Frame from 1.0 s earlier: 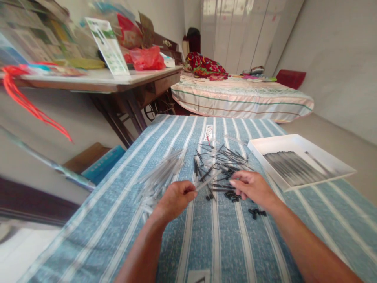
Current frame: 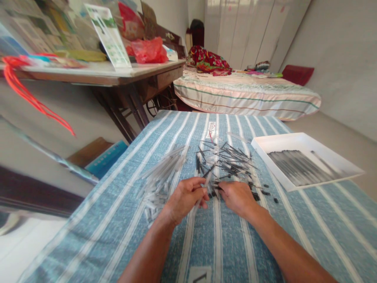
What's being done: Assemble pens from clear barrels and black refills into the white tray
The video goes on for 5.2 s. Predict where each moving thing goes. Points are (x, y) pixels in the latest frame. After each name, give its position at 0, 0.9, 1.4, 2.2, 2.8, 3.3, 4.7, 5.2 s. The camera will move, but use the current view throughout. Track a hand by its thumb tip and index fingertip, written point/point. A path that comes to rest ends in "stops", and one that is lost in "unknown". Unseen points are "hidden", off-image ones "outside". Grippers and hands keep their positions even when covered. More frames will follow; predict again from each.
clear pen barrel: (207, 182) (211, 187) (212, 190) (215, 187) (210, 185) (217, 188) (220, 197) (221, 198)
small black pen end plug: hidden hidden hidden hidden hidden (233, 180) (229, 188) (229, 191)
left hand: (209, 191)/(211, 185) (212, 196)/(211, 198) (214, 198)/(214, 199) (219, 192)/(219, 193) (214, 186)/(214, 185) (220, 194)/(221, 194) (224, 202)/(223, 207) (220, 205)/(222, 209)
right hand: (223, 190)/(222, 192) (239, 181)/(236, 184) (236, 181)/(231, 184) (233, 187)/(227, 179) (230, 193)/(233, 196) (234, 180)/(235, 178) (230, 188)/(230, 186) (230, 192)/(229, 190)

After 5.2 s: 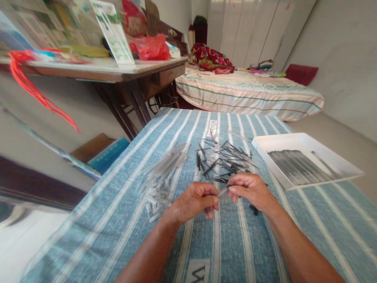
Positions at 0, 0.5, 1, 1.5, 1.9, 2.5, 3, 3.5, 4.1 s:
right hand: (230, 189)/(229, 187) (231, 192)/(231, 192) (230, 193)/(230, 192) (225, 190)/(234, 203) (226, 191)/(229, 196) (226, 185)/(234, 198) (225, 188)/(231, 196) (226, 186)/(232, 196) (225, 189)/(229, 193)

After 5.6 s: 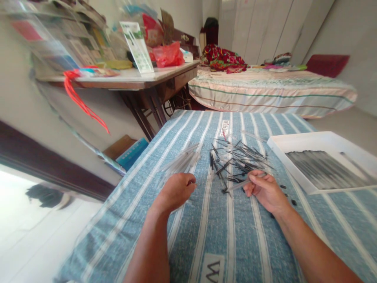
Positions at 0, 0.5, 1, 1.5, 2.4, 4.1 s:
clear pen barrel: (243, 183) (246, 183) (249, 179) (243, 183) (241, 184) (347, 163)
clear pen cap: hidden (194, 196) (223, 187) (223, 189) (226, 189) hidden
left hand: (194, 185)/(195, 191) (189, 198)/(192, 202) (224, 192)/(222, 192) (225, 193)/(223, 192) (227, 190)/(222, 193) (189, 169)/(190, 171)
right hand: (250, 177)/(250, 178) (250, 180)/(249, 180) (253, 176)/(253, 176) (248, 179)/(248, 179) (243, 180)/(243, 181) (334, 156)/(346, 162)

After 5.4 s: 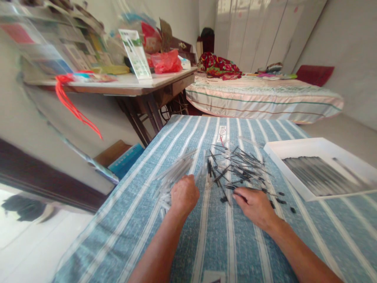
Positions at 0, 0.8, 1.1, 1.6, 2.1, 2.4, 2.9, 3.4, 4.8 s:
clear pen barrel: (199, 175) (211, 180) (214, 181) (227, 193) (230, 197) (231, 199) (229, 198) (220, 188) (232, 201)
thin black pen refill: hidden (226, 186) (236, 183) (245, 170) (248, 178) (250, 176) (242, 179) hidden hidden
left hand: (192, 187)/(194, 183) (214, 198)/(212, 196) (218, 200)/(216, 199) (227, 208)/(226, 211) (228, 212)/(227, 214) (229, 213)/(228, 216) (228, 210)/(228, 213) (224, 198)/(223, 198) (231, 215)/(229, 220)
right hand: (235, 195)/(235, 201) (230, 195)/(229, 197) (234, 187)/(237, 191) (243, 182)/(243, 184) (248, 176)/(248, 177) (252, 174)/(253, 179) (240, 187)/(239, 187) (242, 194)/(243, 197) (245, 185)/(243, 185)

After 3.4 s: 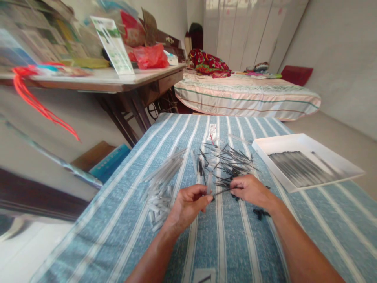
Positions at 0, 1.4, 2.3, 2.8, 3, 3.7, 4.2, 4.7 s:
clear pen barrel: (209, 187) (222, 200) stops
left hand: (213, 197)/(213, 198) (220, 213)/(219, 218) (218, 217)/(216, 225) (215, 216)/(213, 223) (215, 216)/(212, 223) (219, 218)/(214, 217) stops
right hand: (232, 191)/(232, 195) (234, 183)/(231, 183) (231, 189)/(230, 191) (228, 191)/(230, 195) (230, 192)/(232, 196) (227, 186)/(240, 201) (226, 187)/(233, 197) (225, 188)/(234, 197)

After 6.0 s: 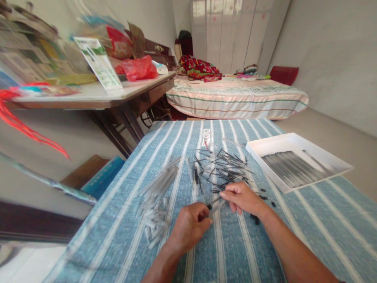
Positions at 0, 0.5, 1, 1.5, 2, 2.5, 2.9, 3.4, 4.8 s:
clear pen barrel: (216, 208) (212, 203) (233, 188) (242, 174) (242, 178) (239, 180) (232, 183) (228, 183) (224, 184)
left hand: (210, 221)/(208, 223) (207, 213)/(208, 215) (180, 194)/(180, 195) (173, 199)/(175, 198) (157, 219)/(162, 215) (165, 213)/(170, 212) (207, 195)/(207, 195) (211, 197)/(212, 198) (212, 192)/(211, 201)
right hand: (220, 194)/(232, 204) (218, 202)/(218, 202) (241, 180)/(239, 179) (254, 173)/(252, 170) (251, 175)/(248, 173) (247, 177)/(245, 175) (242, 180)/(239, 177) (238, 179)/(236, 178) (229, 179)/(228, 179)

